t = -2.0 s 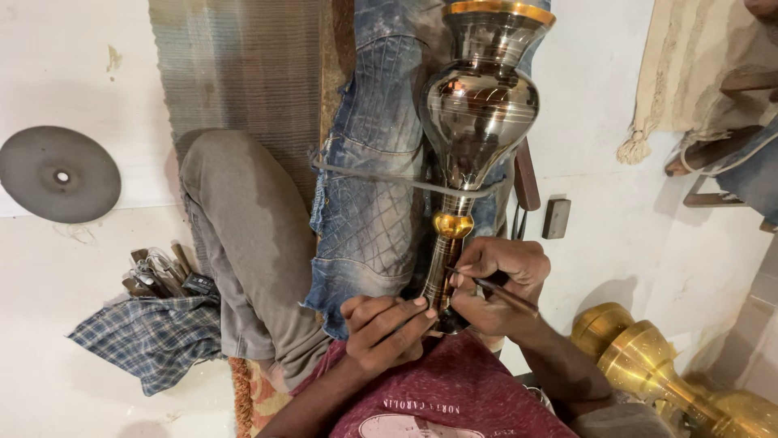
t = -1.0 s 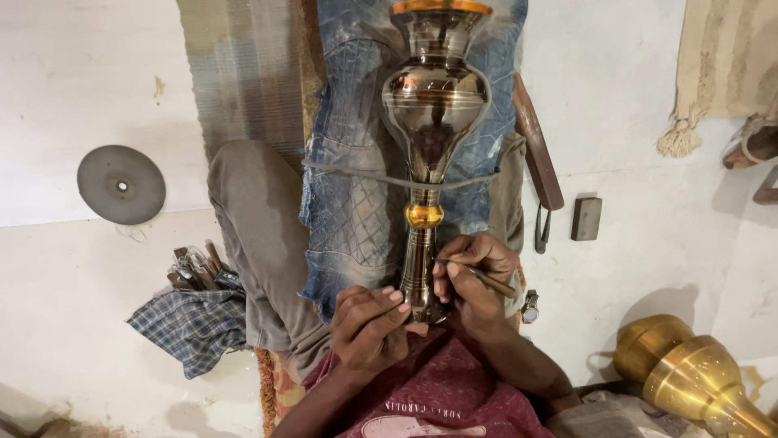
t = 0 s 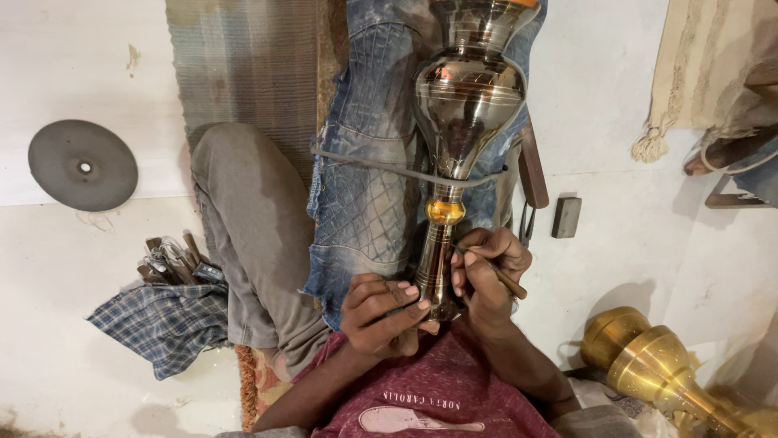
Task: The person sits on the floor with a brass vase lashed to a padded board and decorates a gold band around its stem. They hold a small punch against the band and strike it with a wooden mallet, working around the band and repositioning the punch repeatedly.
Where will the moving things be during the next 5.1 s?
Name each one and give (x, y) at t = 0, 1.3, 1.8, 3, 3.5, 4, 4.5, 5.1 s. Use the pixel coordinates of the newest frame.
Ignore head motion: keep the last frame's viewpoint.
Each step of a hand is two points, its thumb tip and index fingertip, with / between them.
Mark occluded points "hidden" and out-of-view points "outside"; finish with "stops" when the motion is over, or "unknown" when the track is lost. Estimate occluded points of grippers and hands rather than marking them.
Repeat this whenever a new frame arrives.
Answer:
polished vase with gold band: (461, 144) (467, 144) (445, 136) (460, 146) (470, 149) (465, 145) stops
thin metal punch: (494, 271) (506, 334) (464, 269) (492, 284) (525, 311) (501, 268) (500, 274) (493, 312)
left hand: (440, 322)/(426, 306) (406, 317)/(415, 303) (393, 309)/(397, 302) (406, 317)/(417, 302) (410, 314)/(419, 292) (429, 323)/(422, 297) (444, 323)/(424, 296) (429, 317)/(419, 294)
right hand: (472, 251)/(477, 256) (473, 314)/(474, 306) (431, 251)/(438, 257) (463, 269)/(471, 280) (495, 294)/(502, 298) (480, 252)/(488, 259) (476, 256)/(479, 264) (452, 295)/(462, 297)

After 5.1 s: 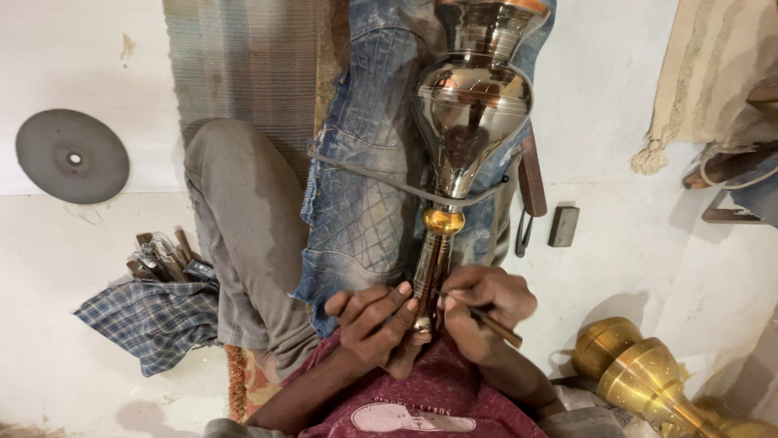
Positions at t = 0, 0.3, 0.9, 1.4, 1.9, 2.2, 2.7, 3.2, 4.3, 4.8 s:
polished vase with gold band: (466, 148) (464, 153) (455, 153) (455, 150) (462, 154) (465, 155) (465, 162) (465, 163) (467, 163) (466, 189)
thin metal punch: (486, 321) (478, 312) (459, 289) (455, 290) (477, 300) (485, 307) (505, 335) (499, 292) (501, 314) (516, 273)
left hand: (421, 323)/(412, 300) (402, 314)/(397, 285) (391, 340)/(383, 294) (388, 333)/(380, 287) (403, 326)/(397, 287) (411, 328)/(406, 288) (416, 334)/(417, 289) (412, 336)/(412, 291) (404, 343)/(404, 299) (442, 363)/(434, 317)
right hand: (445, 302)/(456, 304) (389, 368)/(399, 373) (423, 268)/(440, 278) (414, 272)/(434, 276) (435, 281)/(457, 288) (446, 287)/(463, 295) (467, 317)/(460, 316) (476, 269)/(484, 278) (474, 287)/(471, 299) (497, 258)/(493, 237)

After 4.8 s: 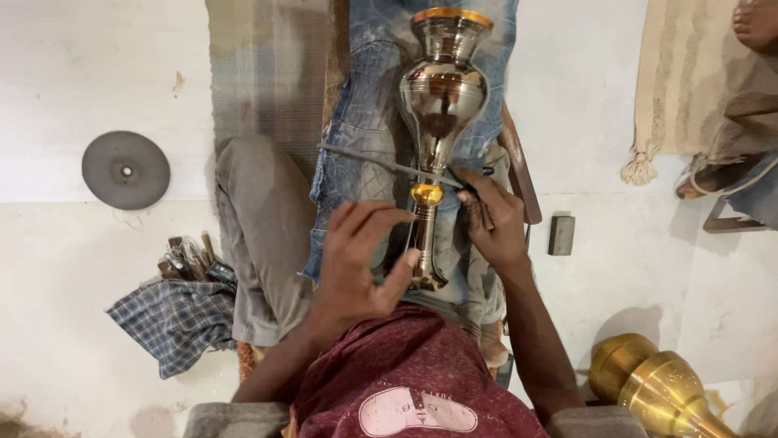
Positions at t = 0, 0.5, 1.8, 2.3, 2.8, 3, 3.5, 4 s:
polished vase with gold band: (436, 140) (433, 161) (422, 178) stops
denim-padded board: (396, 140) (396, 140) (402, 195) (411, 191) (403, 175) (409, 178) (401, 165) (418, 182)
thin metal punch: (483, 209) (535, 179) hidden (506, 227) (505, 181) (508, 191) (543, 217) hidden
gray lashing cord: (401, 168) (414, 166) (404, 228) (418, 234) (416, 216) (423, 217) (432, 204) (462, 222)
left hand: (410, 254)/(405, 220) (410, 308)/(415, 270) (331, 223)/(312, 193) (355, 225)/(341, 205) (349, 209)/(337, 202) (340, 206)/(333, 199) (334, 181)/(352, 182) (419, 329)/(434, 325)
right hand: (466, 196)/(462, 181) (513, 173)/(513, 166) (480, 265)/(473, 267) (496, 201)/(490, 192) (496, 185)/(489, 166) (501, 196)/(497, 180) (535, 206)/(536, 195) (484, 320)/(486, 295)

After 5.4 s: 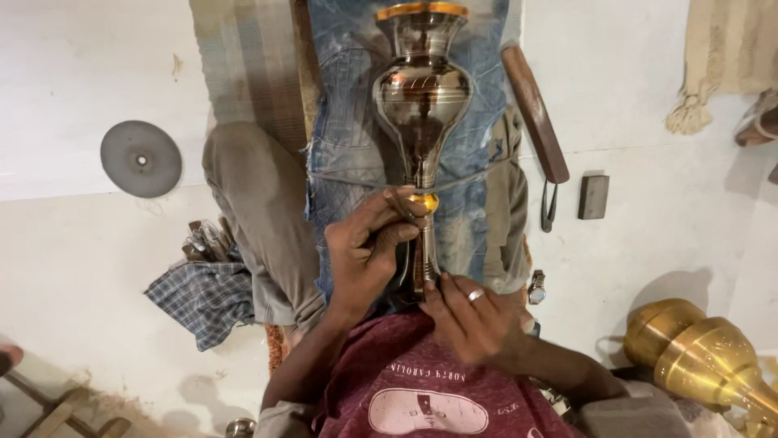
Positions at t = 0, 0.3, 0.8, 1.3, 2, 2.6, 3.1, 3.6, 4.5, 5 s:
thin metal punch: (407, 213) (414, 215) (424, 222) (426, 221) (432, 226) (451, 236) (431, 220) (427, 221) (399, 235) (405, 230)
wooden mallet stick: (535, 114) (535, 114) (533, 108) (543, 147) (532, 192) (539, 249) (524, 243) (558, 225) (548, 171) (512, 178)
left hand: (404, 222)/(407, 186) (409, 224)/(413, 193) (420, 222)/(426, 194) (421, 221)/(428, 195) (419, 234)/(444, 199) (419, 244)/(462, 224) (409, 222)/(439, 200) (405, 222)/(434, 208) (394, 234)/(400, 222) (395, 237)/(405, 218)
right hand: (437, 301)/(440, 287) (442, 294)/(446, 284) (525, 131)/(550, 115) (566, 209)/(560, 185) (570, 231)/(565, 215) (543, 271)/(548, 260) (510, 285)/(524, 257) (584, 269)/(579, 216) (595, 211)/(484, 161) (566, 223)/(486, 157)

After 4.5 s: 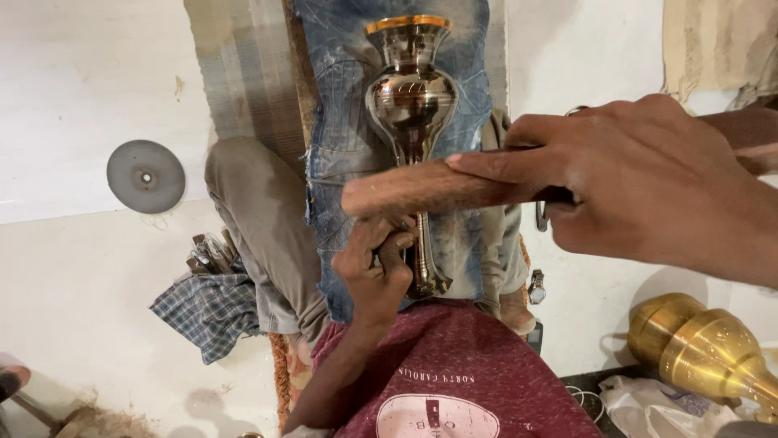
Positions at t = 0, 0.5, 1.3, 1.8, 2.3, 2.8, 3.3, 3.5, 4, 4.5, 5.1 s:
thin metal punch: (396, 231) (401, 227) (426, 232) (421, 243) (408, 225) (408, 225) (389, 236) (387, 238) (392, 233) (410, 247) (397, 235)
wooden mallet stick: (535, 168) (501, 176) (563, 249) (538, 267) (540, 225) (504, 200) (493, 188) (497, 178) (471, 176) (525, 233) (522, 238)
left hand: (392, 231)/(396, 218) (393, 234)/(402, 215) (412, 249)/(433, 215) (399, 244)/(425, 227) (391, 226)/(412, 204) (386, 231)/(406, 206) (382, 233)/(394, 221) (381, 238)/(387, 230) (388, 240)/(391, 227) (394, 257)/(413, 226) (382, 231)/(395, 214)
right hand: (576, 197)/(471, 156) (549, 209)/(472, 151) (579, 294)/(564, 235) (563, 300)/(548, 254) (545, 268)/(549, 207) (549, 237)/(490, 174) (533, 210)/(444, 149) (542, 199)/(437, 157) (550, 219)/(461, 179) (573, 270)/(525, 202) (554, 288)/(531, 216)

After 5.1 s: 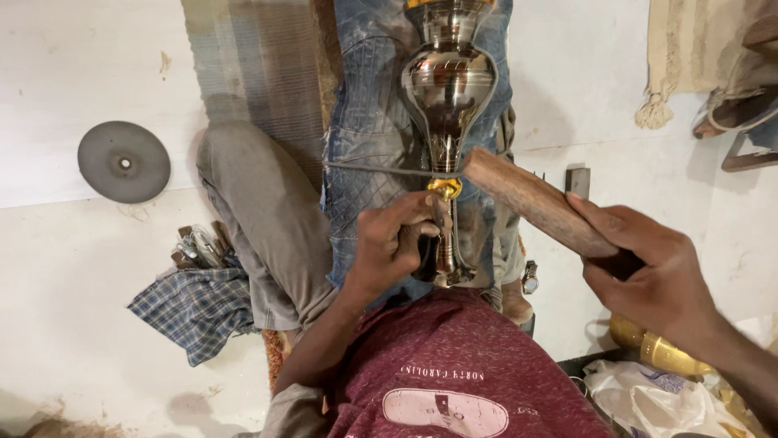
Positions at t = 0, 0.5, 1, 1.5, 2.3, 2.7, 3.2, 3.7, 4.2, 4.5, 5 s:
thin metal punch: (439, 217) (430, 218) (430, 220) (423, 220) (454, 203) (463, 207) (446, 211) (444, 221) (464, 209) (469, 209) (483, 209)
wooden mallet stick: (563, 219) (567, 198) (535, 157) (549, 150) (536, 160) (557, 175) (583, 172) (563, 181) (567, 160) (582, 170) (572, 188)
left hand: (420, 213)/(439, 194) (416, 218)/(442, 200) (419, 213)/(426, 209) (406, 230)/(424, 212) (451, 209)/(462, 190) (449, 210)/(469, 191) (437, 216)/(454, 200) (438, 228)/(445, 208) (450, 214)/(462, 193) (450, 222)/(469, 188) (460, 233)/(488, 190)
right hand: (593, 267)/(575, 196) (604, 228)/(555, 182) (589, 206)/(522, 140) (589, 182)/(488, 138) (538, 215)/(551, 148) (574, 216)/(577, 157) (595, 198)/(548, 154) (599, 206)/(542, 163) (597, 199)/(585, 144) (600, 197)/(588, 138) (598, 218)/(595, 168)

